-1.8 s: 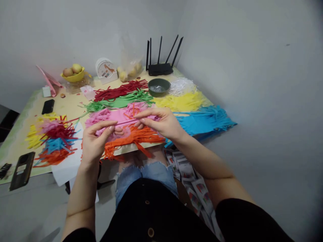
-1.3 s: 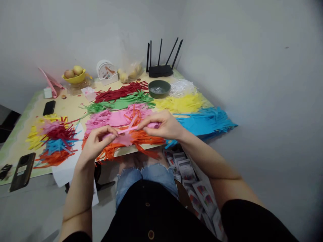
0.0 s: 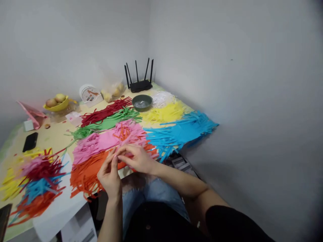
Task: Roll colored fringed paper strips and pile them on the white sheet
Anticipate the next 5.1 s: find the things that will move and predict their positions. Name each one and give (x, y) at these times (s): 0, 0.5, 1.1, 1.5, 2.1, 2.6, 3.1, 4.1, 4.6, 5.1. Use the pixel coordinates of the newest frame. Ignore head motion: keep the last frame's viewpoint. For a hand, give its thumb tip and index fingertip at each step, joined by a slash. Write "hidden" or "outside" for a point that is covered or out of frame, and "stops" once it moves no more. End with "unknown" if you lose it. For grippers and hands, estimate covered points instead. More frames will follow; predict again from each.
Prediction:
pink fringed paper strip: (119, 154) (120, 165) (119, 157) (121, 158) (121, 155) (121, 165) (120, 168) (117, 172) (116, 175) (113, 175)
small clear plastic tube: hidden hidden (141, 102) (137, 103) (116, 144) (113, 152) (114, 154) (112, 160) (110, 162) (108, 158)
left hand: (116, 157)/(117, 154) (103, 157)/(103, 159) (107, 149)/(105, 150) (109, 150)/(108, 150) (114, 147)/(114, 145) (111, 155)/(112, 154) (113, 157)/(112, 155) (112, 164)/(111, 163) (110, 165)/(109, 163) (110, 164)/(106, 165)

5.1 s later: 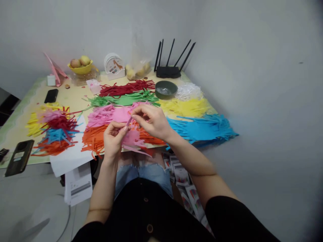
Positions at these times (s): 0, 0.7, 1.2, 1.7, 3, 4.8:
pink fringed paper strip: (131, 136) (50, 116) hidden hidden (59, 112) (59, 112)
yellow fringed paper strip: (188, 107) (188, 107) (188, 107) (193, 98) (196, 98) (177, 89)
left hand: (130, 127)/(124, 128) (75, 113)/(73, 116) (147, 95)/(148, 96) (190, 107)/(189, 106) (191, 104)/(189, 105) (145, 85)/(143, 84)
right hand: (131, 116)/(131, 119) (166, 122)/(164, 123) (199, 111)/(195, 108) (200, 106)/(196, 106) (199, 105)/(196, 105) (187, 111)/(189, 106)

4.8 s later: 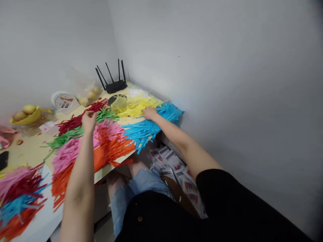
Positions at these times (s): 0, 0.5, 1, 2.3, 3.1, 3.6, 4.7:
yellow fringed paper strip: (124, 105) (129, 106) (84, 106) (91, 144) (89, 156) (92, 152) (94, 150)
left hand: (95, 113)/(94, 113) (116, 100)/(113, 100) (79, 109)/(77, 111) (82, 155)/(81, 153) (66, 171)/(77, 165) (83, 158)/(79, 158) (86, 159)/(83, 156)
right hand: (142, 116)/(143, 112) (143, 117)/(140, 113) (140, 107)/(139, 105) (95, 148)/(102, 144) (103, 143)/(105, 150) (101, 146)/(98, 144) (102, 145)/(99, 144)

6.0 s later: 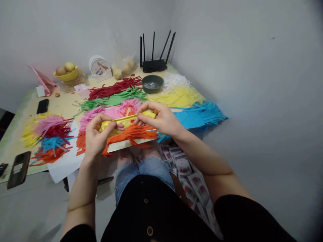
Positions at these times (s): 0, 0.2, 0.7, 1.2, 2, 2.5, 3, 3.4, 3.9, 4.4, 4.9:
yellow fringed paper strip: (127, 119) (125, 119) (125, 127) (123, 121) (123, 110) (117, 120) (124, 118) (124, 118) (121, 103) (121, 112) (118, 126)
small clear plastic tube: hidden hidden hidden hidden hidden hidden hidden hidden (127, 91) (119, 104) (118, 116)
left hand: (117, 123)/(113, 122) (113, 123)/(113, 121) (120, 135)/(123, 132) (120, 127)/(122, 125) (112, 111)/(112, 111) (108, 112)/(108, 117) (116, 113)/(114, 116) (116, 113)/(115, 116) (118, 100)/(118, 101) (119, 107)/(119, 109) (118, 118)/(117, 118)
right hand: (136, 117)/(135, 116) (134, 118)/(130, 117) (138, 127)/(132, 130) (128, 123)/(124, 123) (118, 113)/(114, 111) (148, 85)/(150, 83) (149, 88)/(151, 85) (146, 87)/(149, 84) (127, 91)/(128, 91) (122, 107)/(122, 106) (118, 117)/(120, 116)

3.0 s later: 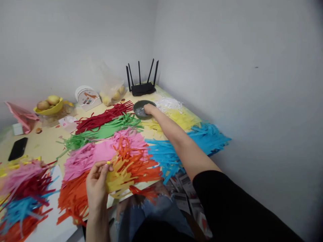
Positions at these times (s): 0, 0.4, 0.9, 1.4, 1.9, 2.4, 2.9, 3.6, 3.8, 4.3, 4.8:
yellow fringed paper strip: (119, 176) (118, 175) (118, 162) (123, 169) (121, 174) (124, 179) (124, 181) (117, 175) (109, 169) (73, 169) (21, 169)
small clear plastic tube: hidden hidden (120, 134) (111, 170) (111, 189) (108, 199) (110, 208) (95, 193) (83, 177) hidden hidden
left hand: (108, 164)/(106, 165) (109, 166)/(108, 166) (109, 153)/(109, 151) (111, 172)/(111, 171) (110, 191)/(109, 188) (110, 201)/(106, 199) (112, 212)/(106, 209) (98, 212)/(95, 200) (76, 184)/(76, 175) unknown
right hand: (143, 114)/(144, 110) (140, 114)/(142, 111) (120, 135)/(121, 133) (115, 178)/(115, 168) (110, 200)/(113, 187) (107, 209)/(110, 195) (107, 225)/(111, 208) (96, 190)/(100, 188) (104, 184)/(103, 174) (167, 145)/(164, 144) unknown

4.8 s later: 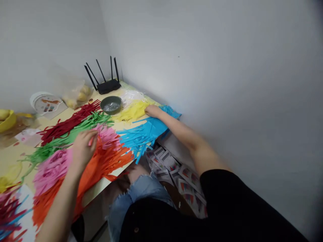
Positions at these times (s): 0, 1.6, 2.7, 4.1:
yellow fringed paper strip: (134, 111) (37, 127) (79, 164) (76, 174)
left hand: (97, 136)/(99, 135) (15, 137)/(16, 139) (52, 193)/(47, 182) (66, 189)/(54, 177)

